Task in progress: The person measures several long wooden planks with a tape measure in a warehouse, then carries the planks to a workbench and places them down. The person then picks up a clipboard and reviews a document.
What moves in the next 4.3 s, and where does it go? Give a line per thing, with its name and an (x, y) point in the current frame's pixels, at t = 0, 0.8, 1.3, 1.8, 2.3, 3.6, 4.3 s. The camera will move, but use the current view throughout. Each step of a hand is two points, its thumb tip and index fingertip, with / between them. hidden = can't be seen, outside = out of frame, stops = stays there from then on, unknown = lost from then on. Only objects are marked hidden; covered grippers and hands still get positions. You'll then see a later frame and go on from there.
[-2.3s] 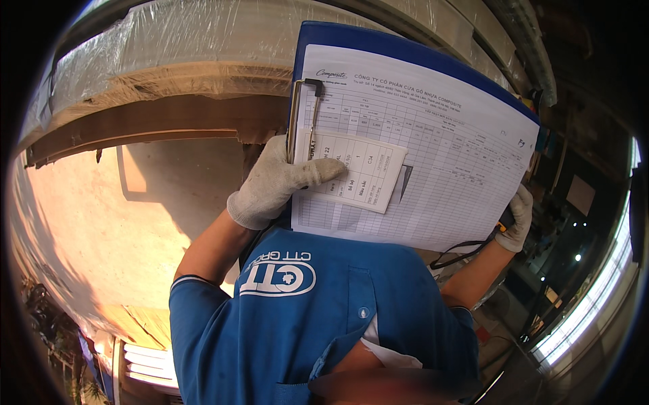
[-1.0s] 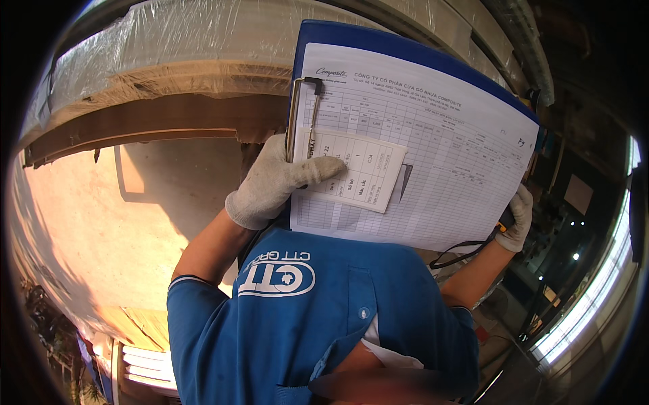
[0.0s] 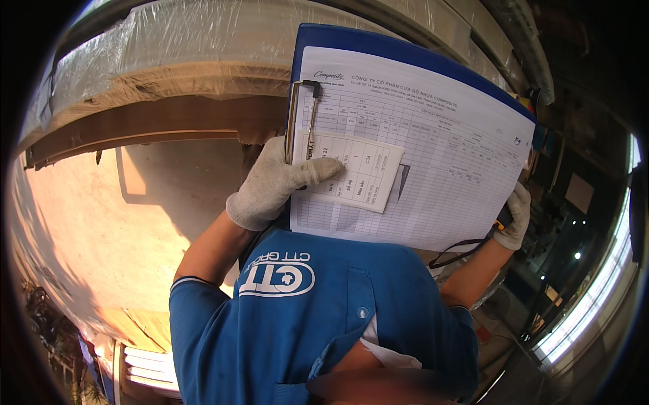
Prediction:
blue clipboard with papers: (404, 141) (393, 129) (407, 141) (400, 126) (404, 128) (404, 117) (405, 117)
yellow and black tape measure: (503, 218) (530, 332) (526, 339) (521, 348) (507, 263) hidden (508, 222)
left hand: (343, 165)/(343, 146) (337, 157)/(335, 148) (337, 169)/(332, 153) (349, 164)/(347, 148) (344, 158)/(340, 141) (343, 150)/(339, 129) (346, 148)/(342, 130)
right hand: (509, 198)/(502, 178) (512, 368)/(522, 341) (500, 393)/(510, 387) (489, 353)/(496, 361) (488, 249)/(490, 206) unknown

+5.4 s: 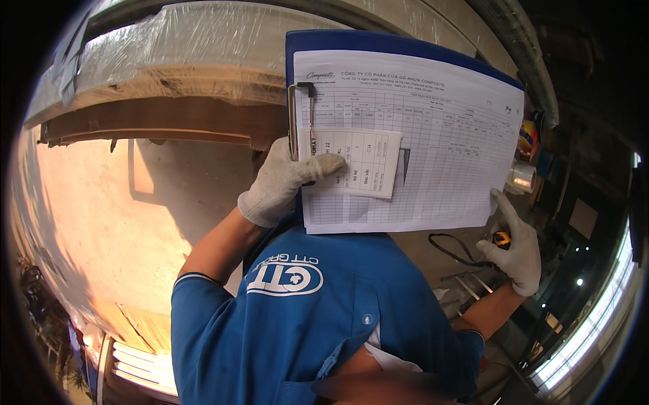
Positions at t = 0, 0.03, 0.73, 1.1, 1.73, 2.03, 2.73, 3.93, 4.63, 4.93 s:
blue clipboard with papers: (405, 135) (405, 132) (404, 134) (402, 141) (418, 141) (422, 138) (420, 129) (417, 140) stops
yellow and black tape measure: (502, 238) (502, 235) (500, 237) (501, 241) (509, 260) (513, 265) (514, 256) (510, 262) stops
right hand: (485, 250)/(500, 189) (485, 248)/(499, 187) (482, 246)/(493, 191) (482, 251)/(497, 193) (488, 269)/(509, 214) (488, 273)/(512, 220) (492, 269)/(514, 210) (489, 270)/(508, 217) stops

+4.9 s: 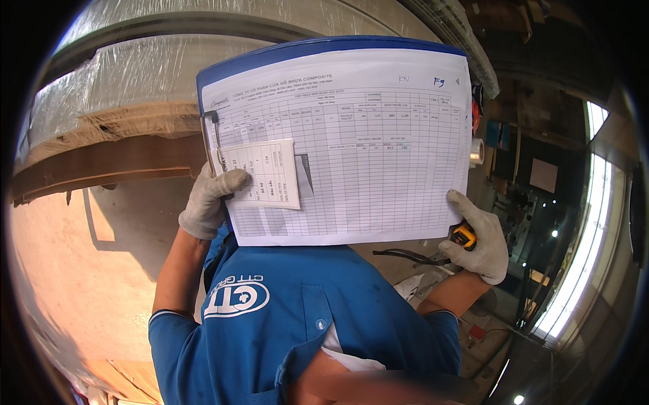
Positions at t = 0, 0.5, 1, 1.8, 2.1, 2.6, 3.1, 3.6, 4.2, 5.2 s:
blue clipboard with papers: (338, 142) (334, 138) (334, 137) (334, 140) (334, 143) (330, 146) (322, 138) (321, 126) (327, 135) (373, 156)
yellow and black tape measure: (462, 236) (462, 232) (463, 232) (460, 232) (458, 234) (456, 233) (441, 190) (430, 186) (398, 219) (407, 215)
left hand: (244, 179)/(254, 147) (242, 176)/(252, 144) (241, 176)/(252, 142) (242, 176)/(254, 146) (242, 178)/(253, 148) (241, 186)/(250, 153) (266, 176)/(265, 155) (284, 161)/(275, 150) (314, 169)/(301, 155) (350, 190)/(334, 174)
right hand: (443, 248)/(450, 194) (441, 246)/(448, 191) (442, 245)/(448, 188) (441, 244)/(446, 188) (438, 247)/(444, 191) (438, 246)/(441, 193) (429, 199)/(427, 150) (419, 192)/(412, 155) (393, 236)/(364, 202) (414, 206)/(374, 156)

